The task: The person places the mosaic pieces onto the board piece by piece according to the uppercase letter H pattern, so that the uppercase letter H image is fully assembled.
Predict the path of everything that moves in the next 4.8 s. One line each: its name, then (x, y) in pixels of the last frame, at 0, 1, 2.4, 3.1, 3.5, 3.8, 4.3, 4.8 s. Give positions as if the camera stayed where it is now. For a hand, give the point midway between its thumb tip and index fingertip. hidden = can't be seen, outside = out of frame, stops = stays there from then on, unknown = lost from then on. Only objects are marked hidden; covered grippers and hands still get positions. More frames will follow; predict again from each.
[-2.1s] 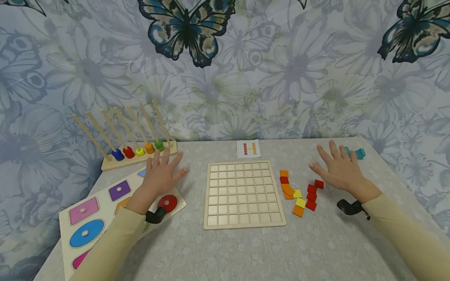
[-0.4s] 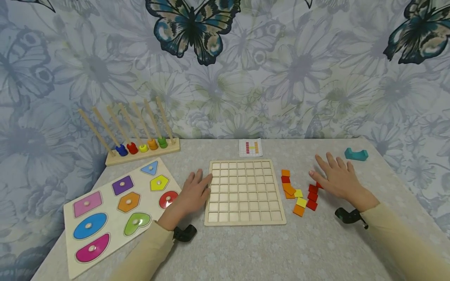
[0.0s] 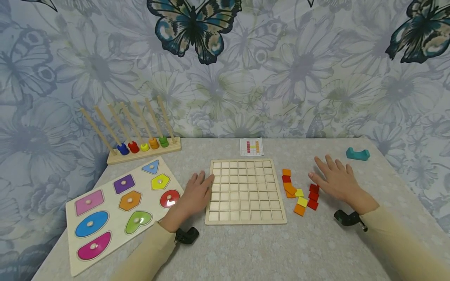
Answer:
left hand: (206, 182) (205, 201) unknown
right hand: (306, 167) (308, 171) (308, 171) (312, 179) (315, 184) stops

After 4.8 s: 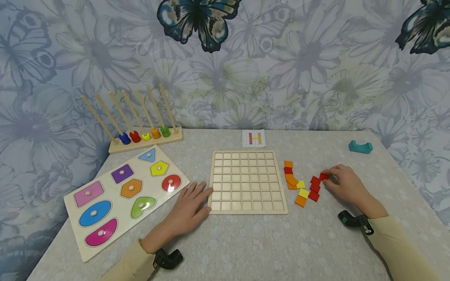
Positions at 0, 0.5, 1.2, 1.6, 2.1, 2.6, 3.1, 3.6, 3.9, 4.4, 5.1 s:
red square mosaic tile: (324, 176) (325, 176) (315, 168) (294, 162) (271, 158) (252, 156) (242, 157) (238, 160) (238, 160) stops
right hand: (318, 178) (318, 177) (308, 170) (288, 164) (265, 160) (246, 158) (235, 158) (231, 163) stops

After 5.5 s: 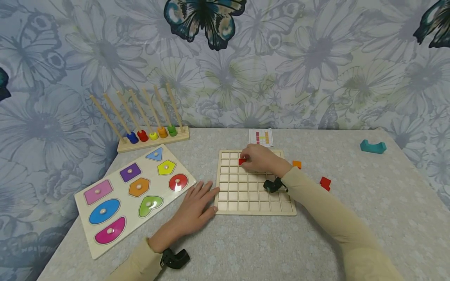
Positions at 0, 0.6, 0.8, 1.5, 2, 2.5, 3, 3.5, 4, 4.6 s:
red square mosaic tile: (326, 181) (326, 181) (326, 181) (326, 181) (326, 180) (327, 178) (327, 178) (327, 177) (318, 169) (288, 161)
right hand: (237, 163) (263, 162) (278, 165) (316, 178) (320, 180) (320, 180) (321, 180) (321, 180) (311, 172) (282, 163)

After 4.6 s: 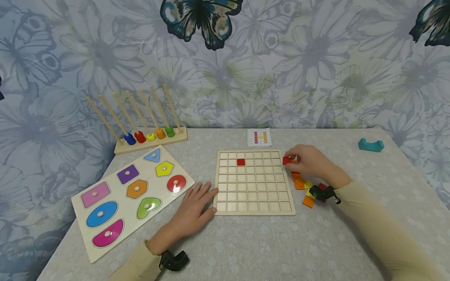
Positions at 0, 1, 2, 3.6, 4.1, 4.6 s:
red square mosaic tile: (287, 161) (257, 162) (249, 165) (242, 168) stops
right hand: (280, 163) (250, 163) (241, 167) (235, 170) stops

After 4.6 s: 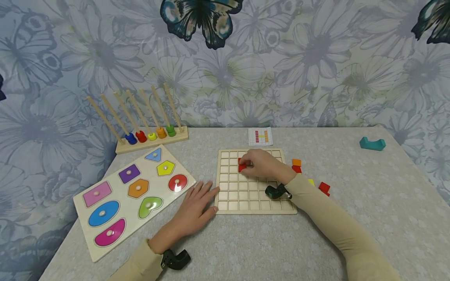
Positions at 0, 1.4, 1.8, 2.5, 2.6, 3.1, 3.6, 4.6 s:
red square mosaic tile: (297, 169) (297, 169) (297, 169) (296, 168) (296, 168) (302, 168) (304, 167) (306, 167)
right hand: (236, 169) (291, 165) (293, 167) (293, 168) (293, 168) (299, 169) stops

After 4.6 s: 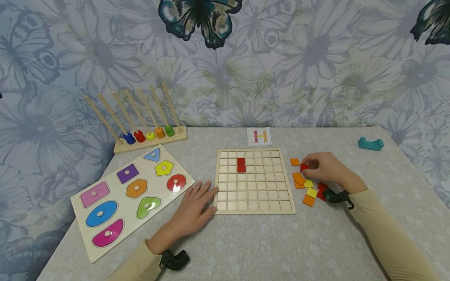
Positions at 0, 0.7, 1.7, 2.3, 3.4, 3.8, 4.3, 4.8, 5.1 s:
red square mosaic tile: (304, 167) (287, 166) (249, 166) (245, 170) (244, 174) (241, 175) stops
right hand: (296, 170) (279, 168) (241, 169) (237, 172) (236, 175) (236, 176) (234, 178) (242, 174) (264, 171)

